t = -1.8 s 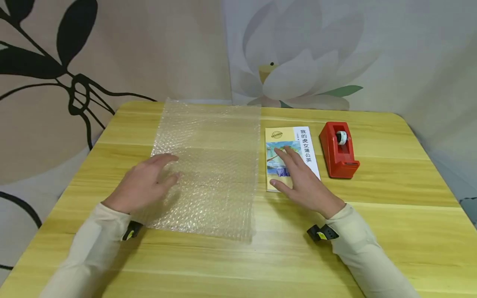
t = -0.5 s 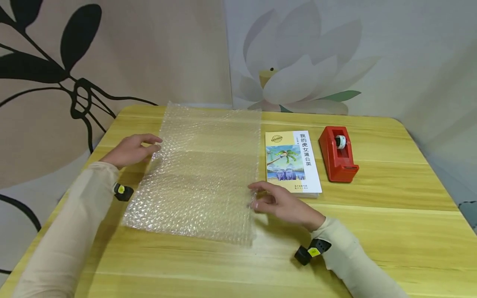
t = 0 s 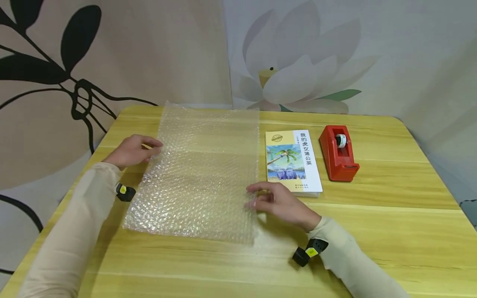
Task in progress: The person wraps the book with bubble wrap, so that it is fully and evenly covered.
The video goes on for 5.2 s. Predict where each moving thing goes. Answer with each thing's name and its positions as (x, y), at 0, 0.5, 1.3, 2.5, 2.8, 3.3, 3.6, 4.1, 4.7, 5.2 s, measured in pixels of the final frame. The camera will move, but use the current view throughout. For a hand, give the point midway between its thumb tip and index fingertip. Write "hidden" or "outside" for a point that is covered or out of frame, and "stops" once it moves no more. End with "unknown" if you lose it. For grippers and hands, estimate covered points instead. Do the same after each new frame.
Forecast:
clear bubble wrap sheet: (202, 167) (197, 169) (192, 174) (187, 174) stops
left hand: (158, 148) (147, 158) (140, 176) (143, 171) (158, 162) (176, 157) (188, 156) (208, 152) (230, 150) (249, 147)
right hand: (244, 197) (244, 195) (248, 182) (250, 168) (254, 165) (259, 161) (263, 159) (275, 158) (288, 159) (300, 160)

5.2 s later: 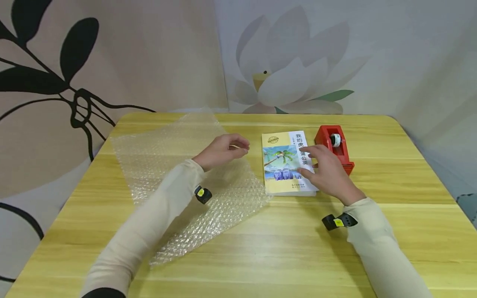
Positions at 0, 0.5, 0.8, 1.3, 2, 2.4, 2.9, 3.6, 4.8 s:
paperback book with illustrated cover: (288, 162) (288, 162) (288, 162) (288, 162) (287, 163) (287, 162) (289, 160) (286, 156) (256, 155)
left hand: (244, 149) (250, 147) (254, 148) (261, 151) (266, 151) (268, 146) (272, 151) (268, 145) (232, 150)
right hand: (295, 161) (297, 163) (297, 165) (298, 166) (297, 168) (297, 169) (297, 168) (295, 162) (266, 157)

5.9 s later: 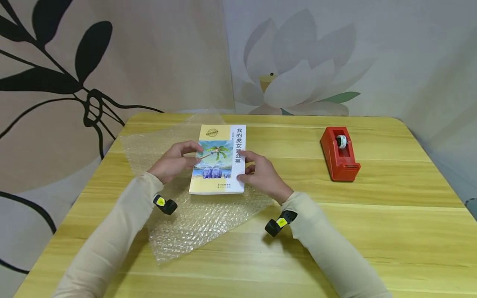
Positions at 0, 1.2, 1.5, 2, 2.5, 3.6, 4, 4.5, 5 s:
paperback book with illustrated cover: (220, 158) (195, 160) (193, 161) stops
left hand: (198, 156) (175, 158) (174, 157) (173, 156) (173, 156) (172, 161) (174, 164) (175, 168) (170, 170)
right hand: (233, 164) (208, 169) (206, 169) (206, 167) (208, 164) (208, 165) (206, 166) (204, 169) (193, 183)

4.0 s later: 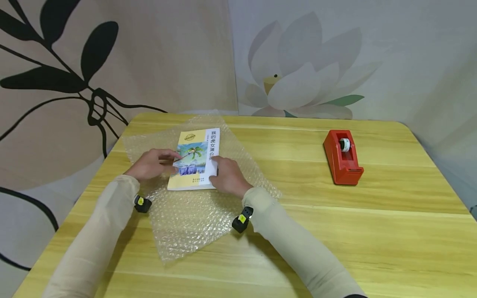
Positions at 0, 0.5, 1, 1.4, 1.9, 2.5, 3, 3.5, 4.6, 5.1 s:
clear bubble wrap sheet: (197, 175) (197, 175) (197, 175) (197, 175) (197, 175) (197, 173) (197, 171) (197, 165) stops
left hand: (177, 165) (178, 168) (173, 171) (171, 175) (172, 178) (158, 184) (149, 196) (159, 195) (158, 176) (162, 175)
right hand: (208, 167) (206, 170) (195, 183) (194, 220) (199, 228) (204, 213) (203, 206) (203, 197) (217, 176) (217, 171)

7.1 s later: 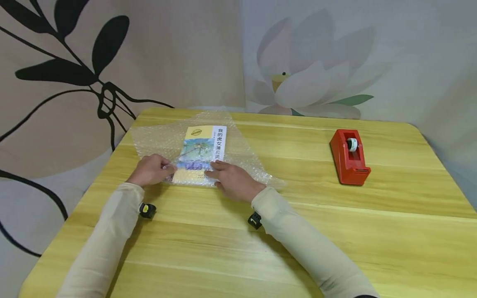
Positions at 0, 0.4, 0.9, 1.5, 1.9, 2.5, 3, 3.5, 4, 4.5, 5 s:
left hand: (169, 173) (167, 166) (183, 131) (192, 118) (189, 117) (194, 120) (190, 124) (190, 135) (183, 138) stops
right hand: (206, 179) (206, 179) (206, 179) (207, 178) (207, 179) (207, 179) (207, 178) (206, 179) (209, 170) (206, 163) (207, 165)

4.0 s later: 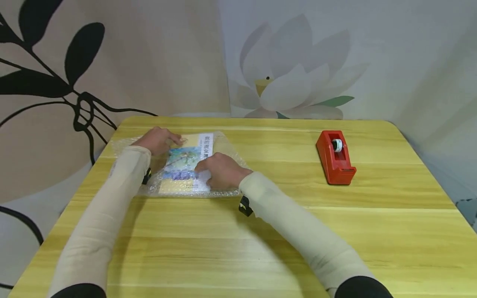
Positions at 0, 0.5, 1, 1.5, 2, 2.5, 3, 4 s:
clear bubble wrap sheet: (186, 165) (186, 165) (186, 165) (183, 165) (183, 165) (182, 164) (185, 162) (198, 163)
left hand: (169, 147) (169, 149) (170, 149) (133, 153) (128, 158) (130, 152) (149, 141) (195, 155)

